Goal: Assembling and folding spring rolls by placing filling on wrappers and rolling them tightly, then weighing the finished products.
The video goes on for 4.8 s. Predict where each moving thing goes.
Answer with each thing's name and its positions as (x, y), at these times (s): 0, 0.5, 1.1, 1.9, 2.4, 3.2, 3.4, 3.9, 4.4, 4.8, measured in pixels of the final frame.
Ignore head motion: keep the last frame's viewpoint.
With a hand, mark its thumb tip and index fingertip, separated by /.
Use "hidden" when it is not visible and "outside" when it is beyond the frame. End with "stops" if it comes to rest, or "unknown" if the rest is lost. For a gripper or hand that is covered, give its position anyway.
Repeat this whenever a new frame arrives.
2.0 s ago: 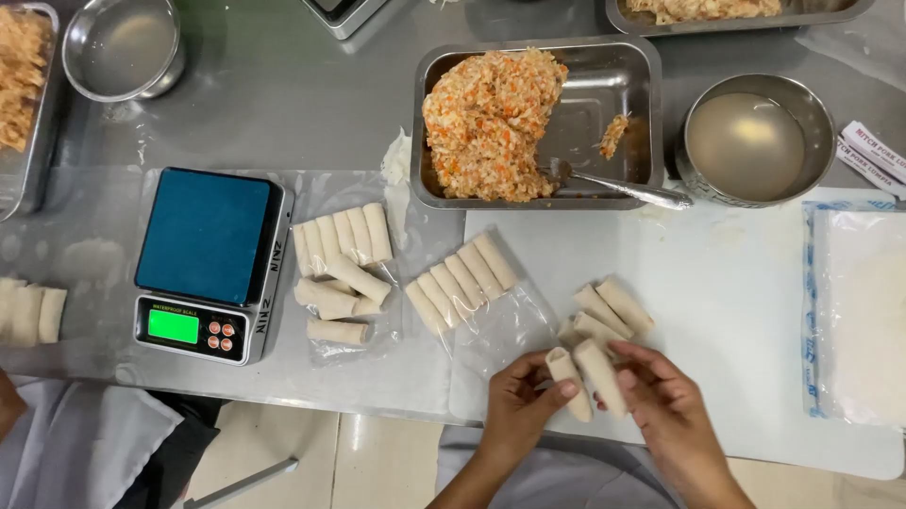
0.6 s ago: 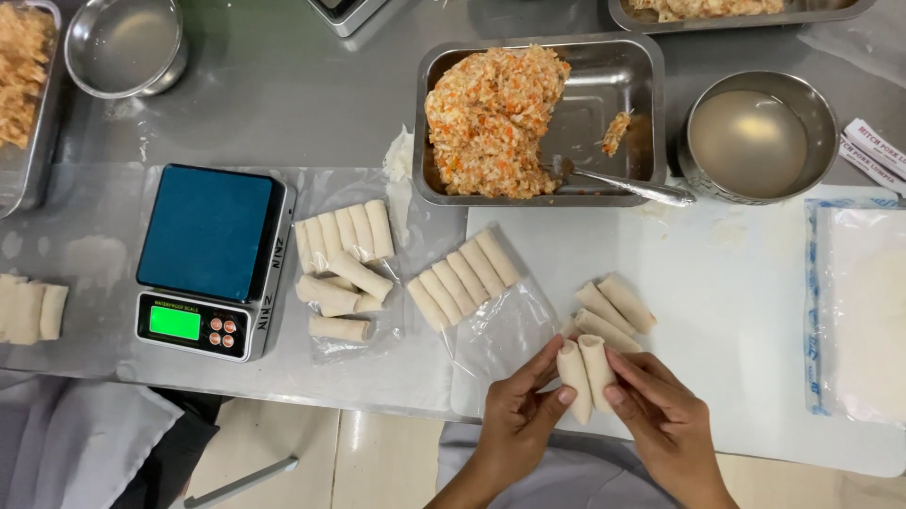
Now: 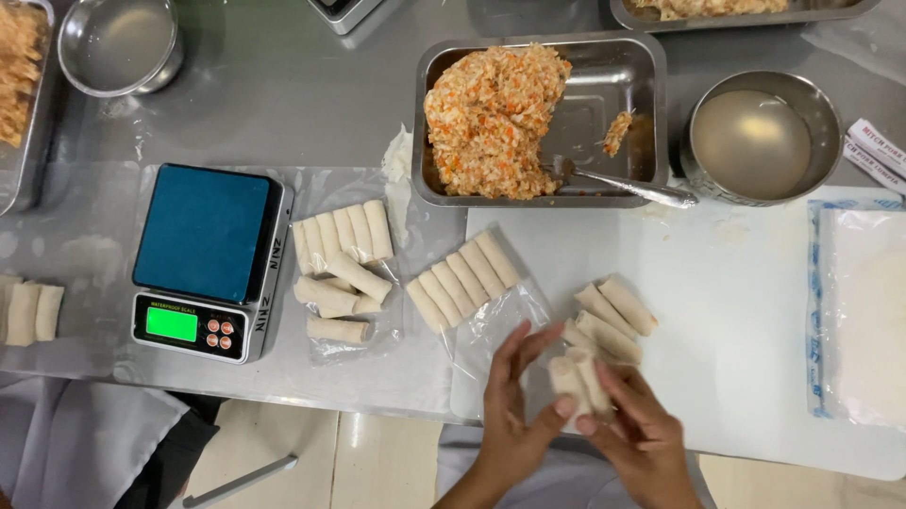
bunch of four spring rolls: (580, 386) (531, 391) (550, 392) (563, 390) (574, 382) (613, 421) (595, 397) (555, 374) (526, 361) (523, 365)
clear plastic bag of lined-up spring rolls: (480, 300) (480, 300) (480, 300) (480, 300) (480, 300) (515, 330) (517, 333) (509, 336) (516, 342) (515, 344)
left hand: (572, 401)/(528, 323) (539, 349)/(538, 324) (572, 363)/(572, 338) (572, 360)/(568, 335) (515, 364)/(521, 308) (581, 412)/(589, 408) (565, 418)/(584, 417) (574, 410)/(585, 424) (576, 427)/(587, 438) (470, 329)/(470, 291)
right hand: (581, 425)/(596, 366) (620, 347)/(628, 328) (564, 414)/(577, 373) (597, 391)/(590, 352) (564, 430)/(600, 353) (591, 464)/(619, 394) (581, 442)/(605, 376) (574, 431)/(570, 353) (530, 398)/(536, 329) (523, 406)/(531, 332)

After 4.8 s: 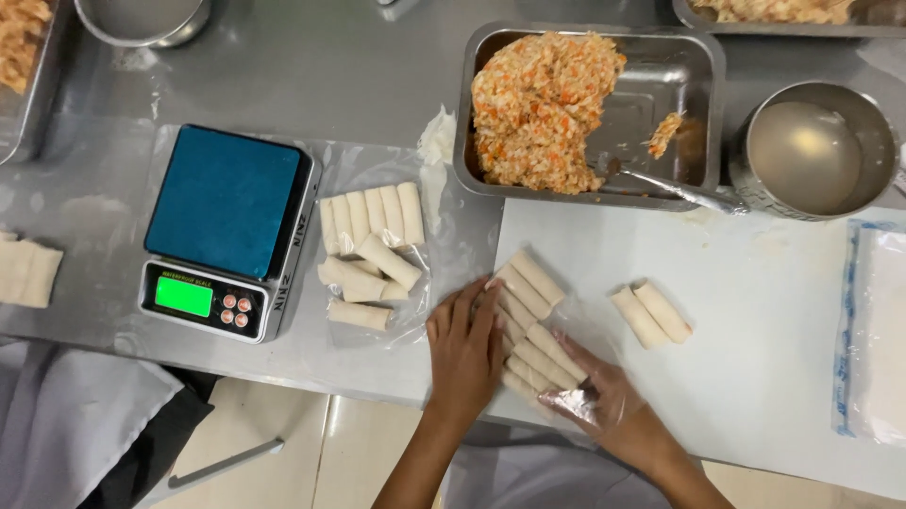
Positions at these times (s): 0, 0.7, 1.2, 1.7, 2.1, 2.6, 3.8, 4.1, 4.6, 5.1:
bunch of four spring rolls: (544, 362) (544, 361) (543, 367) (540, 362) (542, 367) (546, 368) (556, 362) (564, 366) stops
pair of spring rolls: (651, 312) (651, 312) (651, 312) (651, 312) (651, 312) (651, 312) (651, 312) (647, 311) (658, 343) (661, 361)
left hand: (494, 321)/(498, 283) (589, 446)/(559, 439) (560, 446)/(551, 458) (555, 446)/(548, 454) (490, 351)/(488, 321) (507, 342)/(497, 321) (581, 391)/(531, 298) (628, 401)/(618, 341) (650, 364)/(640, 328) (618, 363)/(637, 332)
right hand: (543, 403)/(553, 328) (582, 433)/(559, 405) (583, 419)/(552, 391) (557, 391)/(575, 408) (558, 428)/(560, 394) (572, 418)/(578, 380) (662, 396)/(649, 382) (628, 342)/(649, 303) (689, 355)/(679, 335) (673, 381)/(685, 334)

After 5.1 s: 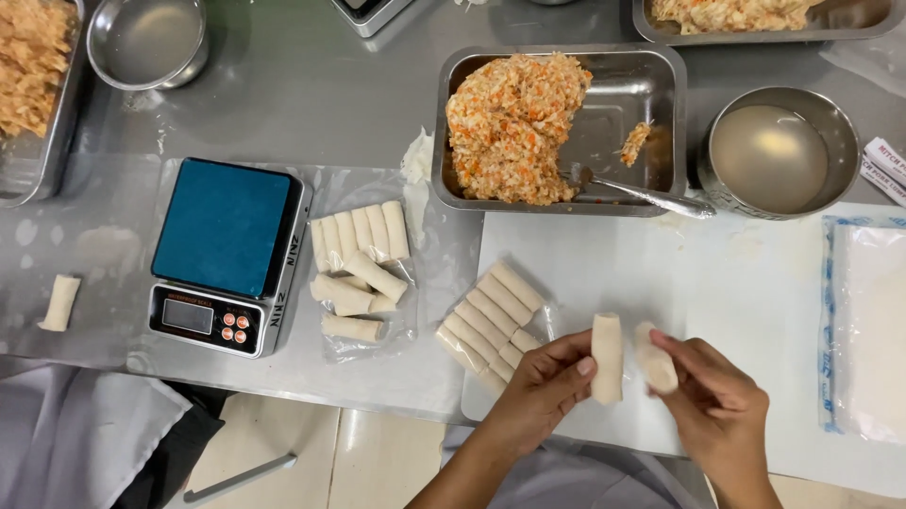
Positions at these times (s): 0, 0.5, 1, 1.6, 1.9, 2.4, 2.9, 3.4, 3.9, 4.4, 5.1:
bunch of four spring rolls: (510, 359) (510, 359) (510, 359) (510, 359) (521, 367) (525, 385) (519, 382) (533, 382) (554, 383) stops
pair of spring rolls: (630, 359) (621, 358) (619, 369) (614, 394) (696, 315) (818, 185) (862, 251) (603, 361) (585, 350) (552, 337) (549, 334)
clear plastic bag of lined-up spring rolls: (497, 332) (497, 332) (497, 332) (497, 332) (506, 344) (510, 361) (506, 362) (507, 362) (510, 359) stops
left hand: (591, 363)/(613, 333) (601, 376)/(599, 335) (603, 387)/(602, 351) (603, 422)/(603, 366) (545, 375)/(517, 303) (464, 372)/(432, 329) (601, 400)/(626, 357) (602, 386)/(602, 358) (602, 332)/(597, 334) (572, 305)/(589, 292) (563, 414)/(538, 326)
right hand: (649, 379)/(656, 332) (638, 389)/(655, 341) (639, 399)/(650, 355) (625, 429)/(643, 365) (716, 345)/(723, 302) (823, 181)/(781, 184) (874, 280)/(876, 252) (607, 380)/(633, 342) (606, 389)/(640, 335) (611, 367)/(630, 313) (613, 353)/(620, 296)

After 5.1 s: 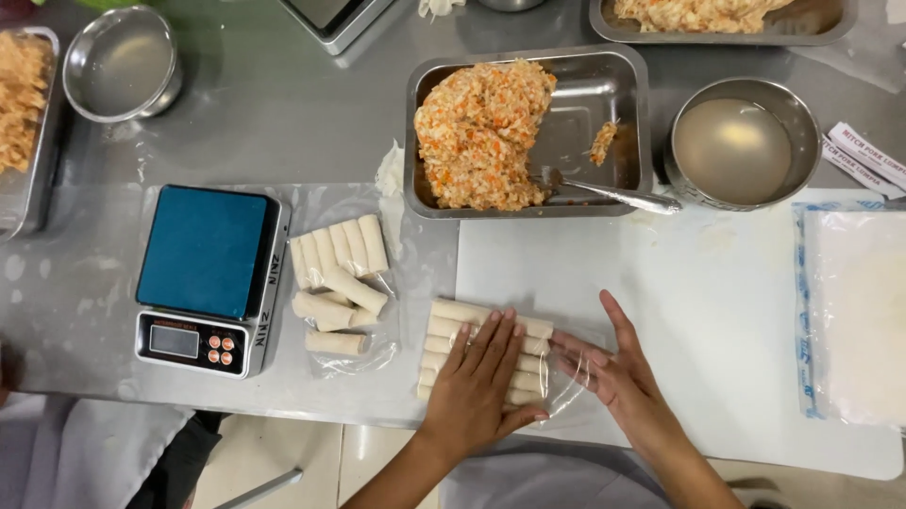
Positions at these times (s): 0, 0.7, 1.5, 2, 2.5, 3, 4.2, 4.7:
bunch of four spring rolls: (525, 379) (525, 379) (504, 385) (507, 385) (508, 383) (511, 383) hidden hidden
clear plastic bag of lined-up spring rolls: (495, 362) (499, 362) (500, 362) (501, 360) (499, 359) (499, 358) outside outside
left hand: (552, 414)/(523, 328) (567, 431)/(546, 329) (487, 344)/(471, 313) (488, 362)/(469, 329) (485, 372)/(465, 339) (451, 349)/(432, 312) (762, 347)/(766, 302) (788, 349)/(792, 324)
right hand: (596, 351)/(602, 293) (599, 358)/(614, 299) (571, 377)/(599, 317) (570, 385)/(597, 319) (566, 417)/(586, 337) (597, 376)/(609, 315) outside outside

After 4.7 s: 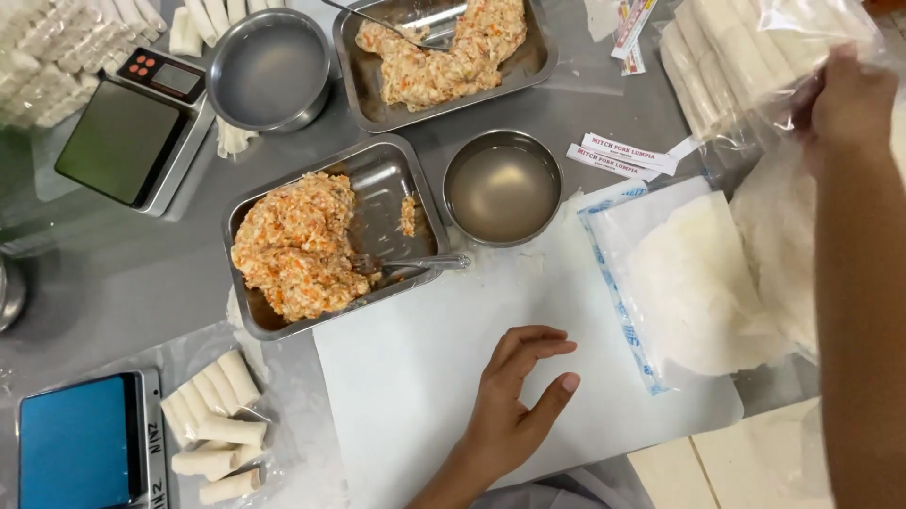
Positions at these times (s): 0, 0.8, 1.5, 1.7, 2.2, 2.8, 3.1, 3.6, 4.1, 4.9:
round spring roll wrapper: (704, 287) (704, 287) (717, 282) (606, 367) (466, 400) (466, 403) (499, 366) (469, 446) (443, 405) (434, 413)
left hand: (571, 375)/(572, 348) (593, 362)/(598, 339) (575, 386)/(580, 364) (611, 440)/(551, 309) (377, 437)/(387, 441) (430, 430)/(417, 410) (377, 429)/(375, 417) (401, 422)/(392, 407) (446, 408)/(400, 370) (458, 420)/(387, 376)
right hand: (840, 49)/(822, 80) (872, 43)/(846, 61) (761, 291)/(751, 293) (650, 405)/(626, 418) (505, 361)/(504, 358) (508, 422)/(481, 372) (578, 341)/(587, 326) (495, 385)/(499, 392) (498, 235)/(521, 225) (409, 346)/(428, 316)

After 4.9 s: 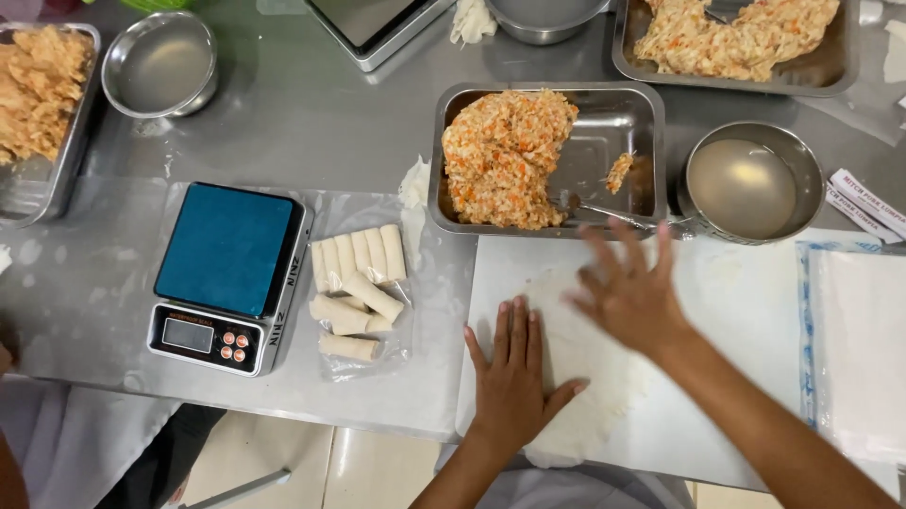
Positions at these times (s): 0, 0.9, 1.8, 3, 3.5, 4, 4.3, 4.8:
round spring roll wrapper: (562, 365) (569, 363) (569, 363) (569, 361) (570, 340) (571, 341) (571, 341) (553, 336)
metal fork: (623, 215) (609, 213) (586, 196) (658, 278) (617, 213) stops
portion of meat and carrot filling: hidden hidden (542, 189) (568, 416) (566, 399) (565, 383) (561, 385) (541, 380)
left hand: (588, 381)/(535, 311) (586, 381)/(550, 324) (568, 412)/(547, 355) (546, 455)/(544, 456) (561, 400)/(562, 372) (507, 371)/(524, 372) (517, 406)/(531, 376) (504, 398)/(518, 369)
right hand: (560, 294)/(592, 274) (603, 210)/(622, 220) (595, 193)/(650, 219) (684, 290)/(726, 313) (566, 411)/(563, 362) (622, 385)/(603, 369) (601, 417)/(591, 375) (587, 395)/(561, 371)

